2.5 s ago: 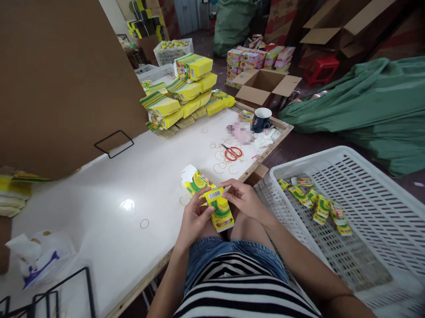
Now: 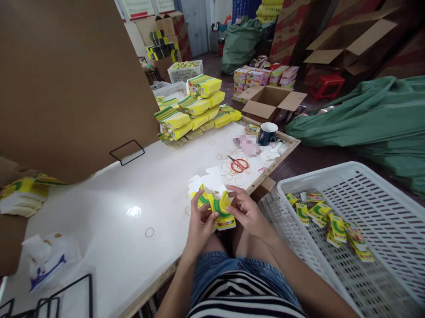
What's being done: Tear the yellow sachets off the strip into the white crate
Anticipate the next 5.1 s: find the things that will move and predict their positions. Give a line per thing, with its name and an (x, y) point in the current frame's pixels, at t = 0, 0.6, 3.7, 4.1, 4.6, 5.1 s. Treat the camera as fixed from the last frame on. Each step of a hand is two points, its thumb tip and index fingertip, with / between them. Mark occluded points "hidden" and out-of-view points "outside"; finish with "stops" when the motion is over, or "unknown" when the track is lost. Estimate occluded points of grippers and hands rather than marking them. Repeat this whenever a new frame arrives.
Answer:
small yellow carton: (220, 207) (231, 224) hidden hidden hidden hidden
small yellow carton: (198, 192) (198, 192) (205, 198) (207, 196) (211, 204) (217, 205)
left hand: (219, 212)/(204, 193) (227, 222)/(214, 194) (166, 265)/(215, 232) (187, 207)/(185, 201) (205, 210)/(211, 200) (216, 206)/(217, 203)
right hand: (226, 208)/(224, 191) (230, 199)/(225, 189) (210, 202)/(214, 194) (214, 200)/(216, 194) (219, 202)/(222, 201) (223, 207)/(225, 210)

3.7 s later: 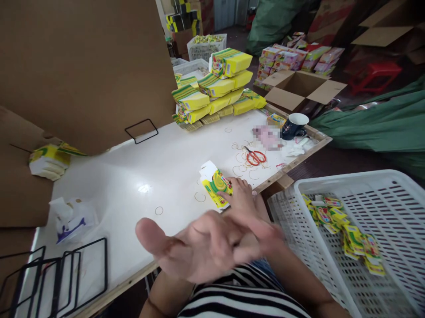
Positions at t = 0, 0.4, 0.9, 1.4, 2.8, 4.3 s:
small yellow carton: (216, 185) (219, 183) (226, 191) (233, 194) (250, 208) (388, 195)
left hand: (184, 248)/(233, 222) (200, 191)/(198, 185) (219, 197)/(225, 188) (230, 195)/(230, 191) (247, 206)/(244, 187) (230, 195)/(227, 179)
right hand: (221, 189)/(225, 182) (225, 187)/(228, 182) (234, 191)/(236, 190) (238, 197)/(238, 200) (248, 200)/(245, 188) (355, 187)/(353, 177)

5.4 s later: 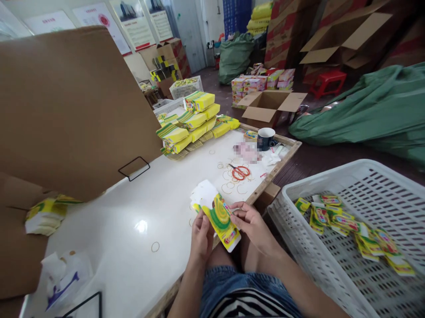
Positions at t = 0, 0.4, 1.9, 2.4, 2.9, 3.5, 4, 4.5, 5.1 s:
small yellow carton: (220, 218) (221, 230) (225, 225) (233, 227) (234, 223) (243, 226) (295, 241) (370, 262) (370, 262)
small yellow carton: hidden (203, 202) (203, 202) (203, 202) (203, 202) (203, 202) (209, 208) (226, 208) (224, 215)
left hand: (208, 218)/(212, 205) (210, 220)/(220, 214) (221, 227)/(212, 208) (227, 228)/(219, 208) (231, 225)/(224, 204) (241, 225)/(232, 205) (218, 225)/(215, 213) (216, 224)/(208, 207) (222, 216)/(222, 211)

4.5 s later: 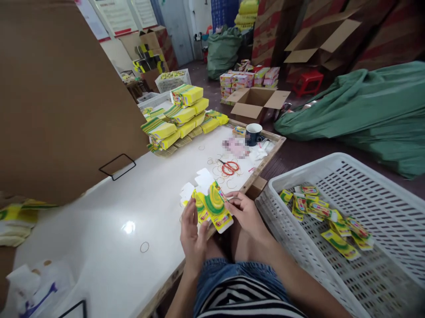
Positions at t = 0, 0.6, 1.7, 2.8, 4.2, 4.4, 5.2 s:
small yellow carton: (214, 204) (212, 212) (225, 222) (223, 218) (375, 255) stops
small yellow carton: (190, 197) (190, 197) (190, 197) (190, 197) (203, 202) (215, 204) (217, 215)
left hand: (204, 221)/(196, 204) (210, 213)/(211, 207) (220, 220)/(214, 204) (222, 217)/(215, 201) (210, 224)/(213, 216) (217, 227)/(209, 208) (210, 210)/(212, 213)
right hand: (221, 203)/(221, 199) (218, 214)/(218, 214) (228, 197)/(224, 191) (223, 211)/(219, 199) (215, 202)/(215, 204) (222, 204)/(222, 200) (220, 211)/(220, 212)

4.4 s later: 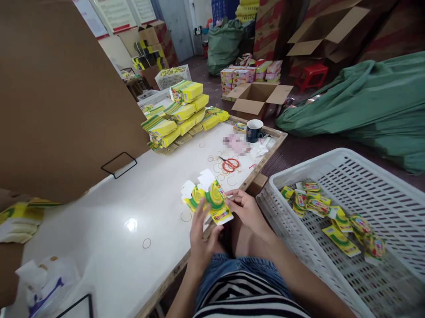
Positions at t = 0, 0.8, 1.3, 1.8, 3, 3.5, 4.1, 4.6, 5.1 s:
small yellow carton: (216, 201) (219, 211) (220, 210) (229, 222) (233, 215) (278, 214) (349, 212) stops
small yellow carton: (193, 195) (193, 195) (193, 195) (193, 195) (193, 195) (199, 197) (217, 214) (217, 209) (219, 207)
left hand: (219, 223)/(211, 205) (212, 206)/(214, 209) (218, 215)/(206, 194) (224, 219)/(214, 198) (231, 213)/(225, 196) (208, 213)/(208, 206) (207, 211)/(215, 202) (212, 206)/(213, 201) (219, 214)/(203, 193)
right hand: (224, 200)/(224, 196) (222, 207)/(221, 208) (224, 208)/(220, 192) (228, 197)/(221, 192) (227, 200)/(223, 198) (246, 189)/(244, 189) (221, 208)/(223, 202) (219, 208)/(219, 206) unknown

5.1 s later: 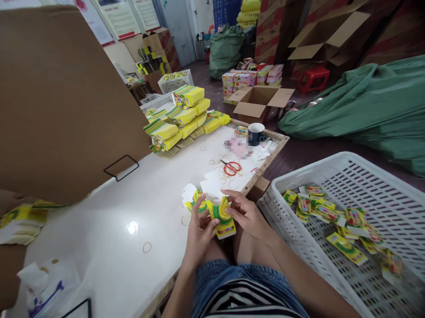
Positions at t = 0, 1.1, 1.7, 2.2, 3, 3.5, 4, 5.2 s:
small yellow carton: (220, 213) (227, 219) (226, 218) (289, 186) hidden hidden hidden hidden
small yellow carton: (193, 199) (193, 199) (193, 199) (202, 205) (221, 218) (223, 221) (221, 213) (225, 222)
left hand: (221, 219)/(205, 198) (224, 219)/(216, 204) (224, 219)/(215, 201) (217, 219)/(208, 201) (210, 217)/(214, 203) (217, 215)/(223, 207) (220, 214)/(203, 197) (218, 219)/(202, 201)

